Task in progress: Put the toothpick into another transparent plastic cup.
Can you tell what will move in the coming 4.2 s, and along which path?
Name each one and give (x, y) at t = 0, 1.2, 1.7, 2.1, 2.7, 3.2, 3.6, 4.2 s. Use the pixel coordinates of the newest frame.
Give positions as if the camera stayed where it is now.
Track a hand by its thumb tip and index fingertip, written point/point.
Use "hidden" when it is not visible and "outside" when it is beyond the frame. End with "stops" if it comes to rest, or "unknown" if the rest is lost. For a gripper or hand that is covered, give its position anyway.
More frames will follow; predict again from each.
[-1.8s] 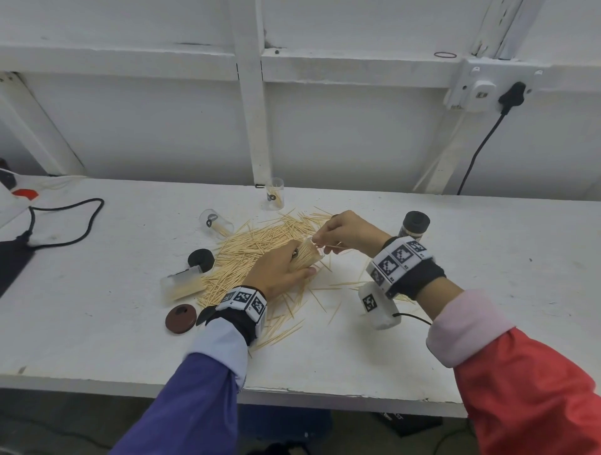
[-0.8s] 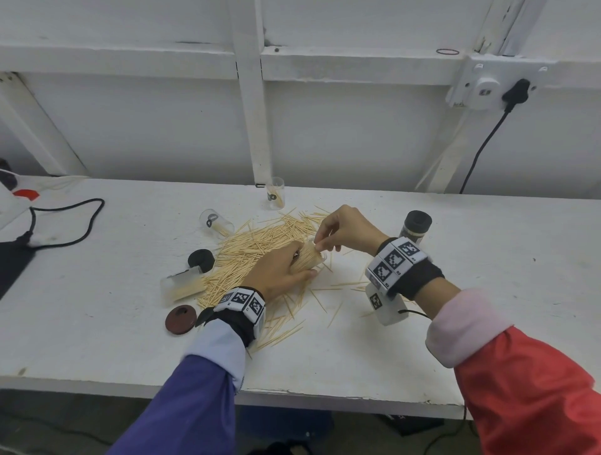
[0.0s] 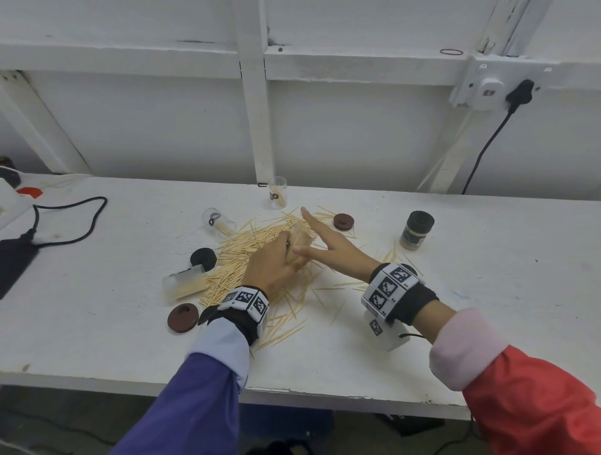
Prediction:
clear plastic cup full of toothpicks: (297, 242) (298, 250) (302, 252) (309, 258) (308, 258) (295, 243) stops
toothpick: hidden (357, 288) (358, 271) (334, 252) (319, 244) hidden hidden hidden
left hand: (311, 253)/(291, 245) (311, 259)/(292, 245) (314, 262)/(296, 248) (320, 271)/(307, 254) (321, 268)/(310, 256) (317, 250)/(293, 237) (312, 250)/(291, 236) (311, 255)/(290, 237)
right hand: (295, 249)/(302, 211) (374, 285)/(370, 288) (362, 272)/(364, 274) (338, 251)/(341, 253) (317, 247)/(319, 243) (298, 233)/(303, 212) (312, 227)/(306, 213) (389, 260)/(376, 253)

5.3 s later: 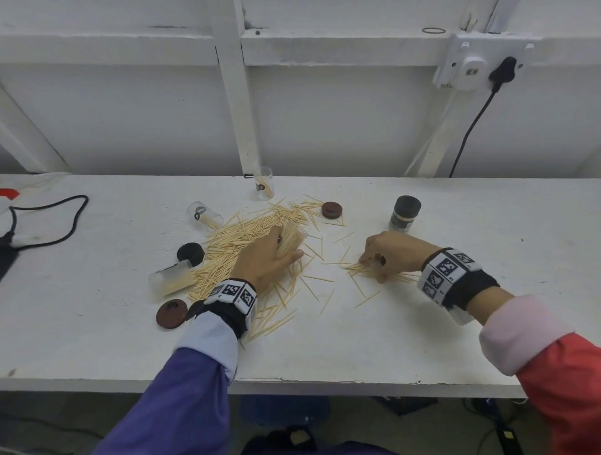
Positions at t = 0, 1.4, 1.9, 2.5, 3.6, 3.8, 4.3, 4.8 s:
clear plastic cup full of toothpicks: (289, 240) (298, 249) (297, 249) (296, 247) (294, 242) (295, 244) (291, 240) (289, 237)
small pinch of toothpicks: (361, 267) (321, 244) (314, 239) (309, 238) (304, 228) (301, 227) hidden hidden
left hand: (301, 249)/(282, 231) (307, 261)/(297, 233) (307, 260)/(298, 238) (309, 259)/(298, 237) (305, 253)/(294, 235) (307, 255)/(297, 235) (303, 248)/(288, 230) (303, 243)/(283, 228)
right hand: (377, 279)/(360, 261) (329, 243)/(332, 246) (323, 234)/(317, 236) (310, 242)/(312, 236) (314, 221)/(304, 219) (310, 227)/(302, 222) (315, 207)/(307, 201) (300, 235)/(291, 221)

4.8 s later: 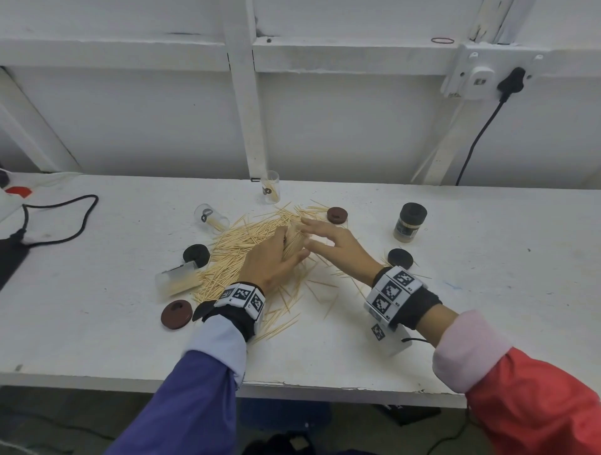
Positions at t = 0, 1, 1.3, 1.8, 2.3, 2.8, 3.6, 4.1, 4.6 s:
clear plastic cup full of toothpicks: (294, 241) (296, 239) (298, 241) (296, 244) (296, 250) (299, 252) (300, 252) (298, 252) (292, 244)
small pinch of toothpicks: hidden hidden hidden hidden (340, 267) (339, 263) (311, 246) (302, 241) hidden
left hand: (308, 248)/(288, 232) (309, 253)/(294, 223) (304, 256)/(294, 219) (301, 256)/(298, 230) (302, 261)/(293, 239) (304, 263)/(297, 241) (305, 263)/(300, 246) (305, 261)/(297, 251) (303, 252)/(292, 246)
right hand: (306, 240)/(297, 225) (295, 243)/(301, 223) (302, 251)/(297, 226) (302, 250)/(299, 225) (356, 278)/(350, 272) (346, 260)/(344, 264) (316, 248)/(313, 247) (306, 241)/(301, 241) (305, 214)/(296, 210)

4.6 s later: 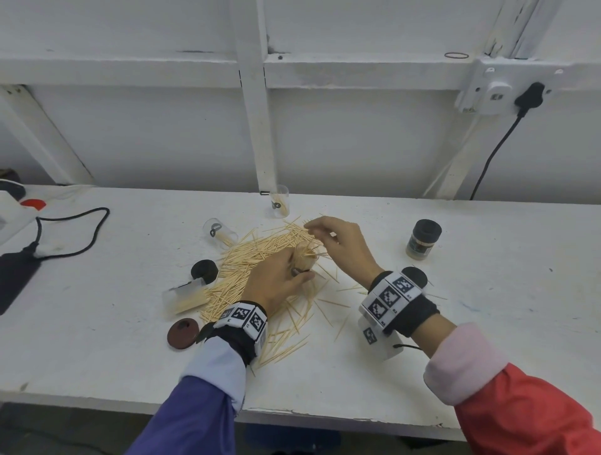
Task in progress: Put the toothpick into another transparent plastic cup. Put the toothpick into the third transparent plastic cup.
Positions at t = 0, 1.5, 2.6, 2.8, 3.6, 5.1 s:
clear plastic cup full of toothpicks: (301, 262) (293, 258) (300, 261) (305, 263) (312, 264) (449, 261)
black round lid: (414, 277) (414, 277) (396, 267) (353, 245) (319, 252) (457, 249)
left hand: (313, 271)/(301, 264) (301, 262)/(288, 262) (309, 273)/(295, 255) (312, 275)/(302, 258) (323, 280)/(305, 270) (189, 246)/(202, 237)
right hand: (315, 232)/(306, 227) (294, 261)/(291, 239) (391, 271)/(389, 257) (342, 254)/(347, 235) (302, 266)/(308, 248) (299, 227)/(298, 207)

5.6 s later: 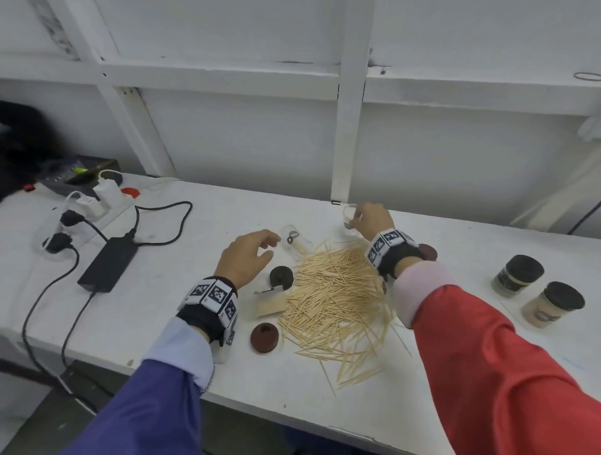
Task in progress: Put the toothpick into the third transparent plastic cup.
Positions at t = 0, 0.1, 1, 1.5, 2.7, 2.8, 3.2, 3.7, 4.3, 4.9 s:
clear plastic cup with few toothpicks: (350, 217) (337, 215) (334, 257) (333, 261) (332, 266) (333, 266) (345, 266) (347, 266) (349, 273) (352, 272)
bundle of toothpicks: hidden hidden hidden hidden (358, 277) (358, 278) (371, 274) (385, 258) (379, 247) (371, 248)
left hand: (271, 251)/(279, 239) (285, 252)/(284, 227) (335, 270)/(332, 242) (334, 274)/(338, 248) (327, 274)/(329, 250) (327, 275)/(330, 251) (340, 275)/(341, 251) (346, 275)/(341, 250) (345, 282)/(345, 258) (346, 283)/(350, 258)
right hand: (351, 221)/(355, 223) (337, 220)/(344, 222) (345, 294)/(340, 256) (347, 288)/(351, 270) (370, 282)/(371, 276) (370, 284)/(372, 278) (377, 281)/(381, 275) (378, 267)/(386, 274) (370, 257)/(380, 264) (366, 256)/(374, 264)

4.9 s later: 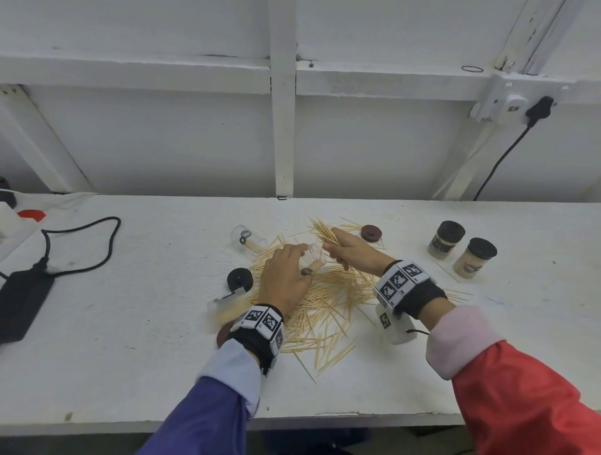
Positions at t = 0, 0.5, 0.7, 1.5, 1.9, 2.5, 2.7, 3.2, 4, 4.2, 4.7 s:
bundle of toothpicks: (326, 234) (324, 234) (324, 234) (324, 228) (322, 237) (326, 242) (326, 244) (349, 212) (351, 217) (348, 217) (338, 221)
left hand: (307, 272)/(307, 248) (309, 273)/(305, 247) (307, 271)/(302, 246) (310, 272)/(306, 246) (308, 267)/(299, 244) (306, 263)/(294, 240) (306, 261)/(292, 239) (303, 278)/(313, 253) (316, 273)/(311, 248) (322, 272)/(311, 247) (322, 266)/(306, 242)
right hand: (323, 243)/(331, 249) (320, 244)/(324, 248) (320, 248)/(320, 248) (319, 238)/(325, 241) (318, 246)/(324, 248) (324, 254)/(332, 255) (328, 256)/(333, 256) (337, 216)/(340, 223) (343, 210)/(341, 215) (340, 211)/(337, 216) (326, 216)/(322, 222)

